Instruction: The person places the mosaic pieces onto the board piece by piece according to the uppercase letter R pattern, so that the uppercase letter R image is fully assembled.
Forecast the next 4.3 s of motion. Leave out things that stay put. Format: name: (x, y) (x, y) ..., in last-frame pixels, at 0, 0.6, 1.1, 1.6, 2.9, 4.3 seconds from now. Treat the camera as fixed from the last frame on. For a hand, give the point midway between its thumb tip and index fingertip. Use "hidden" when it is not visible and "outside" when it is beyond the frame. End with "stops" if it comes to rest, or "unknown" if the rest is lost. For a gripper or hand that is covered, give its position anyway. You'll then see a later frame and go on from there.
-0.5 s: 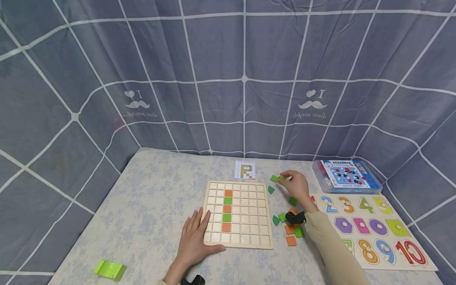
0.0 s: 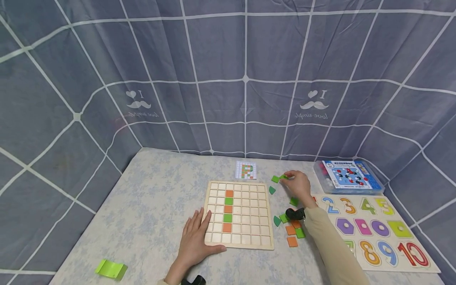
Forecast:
light green square tile: (284, 177) (284, 177) (285, 177) (282, 178) (225, 235) (225, 238)
right hand: (281, 178) (282, 178) (284, 180) (282, 179) (224, 236) (224, 238)

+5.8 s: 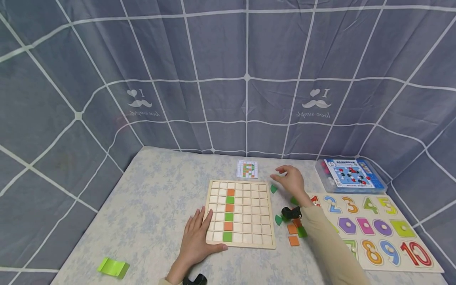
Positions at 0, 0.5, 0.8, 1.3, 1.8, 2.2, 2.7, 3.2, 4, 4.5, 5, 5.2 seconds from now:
light green square tile: (277, 177) (277, 177) (277, 177) (276, 177) (277, 177) (272, 177) (251, 183) (239, 192) stops
right hand: (272, 174) (274, 176) (274, 177) (275, 179) (275, 179) (269, 178) (249, 185) (238, 191) (237, 192) (237, 192) (239, 191) (244, 189)

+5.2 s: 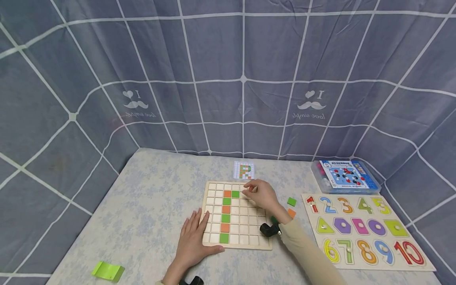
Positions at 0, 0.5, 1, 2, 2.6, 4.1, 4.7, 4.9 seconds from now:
orange square tile: (291, 213) (291, 213) (291, 213) (290, 213) (290, 212) (249, 195) (244, 193) (244, 194)
right hand: (241, 190) (265, 193) (281, 202) (288, 214) (289, 215) (247, 194) (243, 192) (243, 193)

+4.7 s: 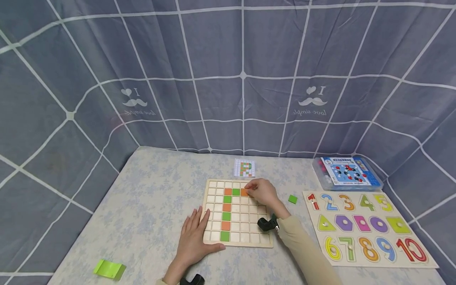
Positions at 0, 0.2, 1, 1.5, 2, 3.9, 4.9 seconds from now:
right hand: (243, 190) (243, 191) (242, 192) (252, 184) (265, 183) (272, 195) (270, 192)

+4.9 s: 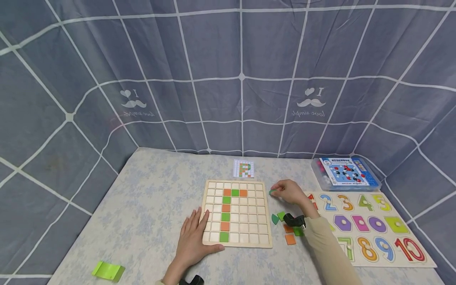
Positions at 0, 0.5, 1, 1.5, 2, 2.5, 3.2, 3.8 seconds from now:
dark green quarter-circle tile: (272, 192) (259, 189) (251, 194) stops
right hand: (269, 193) (257, 190) (249, 194) (248, 194) (249, 194) (249, 194) (254, 191) (275, 187)

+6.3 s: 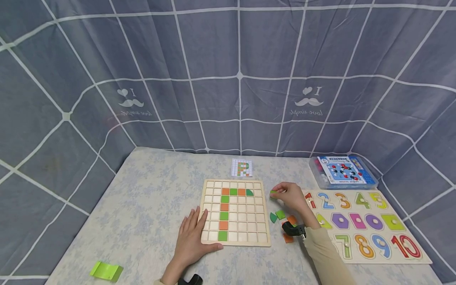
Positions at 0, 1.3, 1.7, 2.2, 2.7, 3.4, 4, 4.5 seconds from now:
light green square tile: (274, 194) (250, 200) stops
right hand: (270, 194) (248, 199) (248, 200) (248, 200) (249, 201) (263, 202) (270, 209) (270, 217)

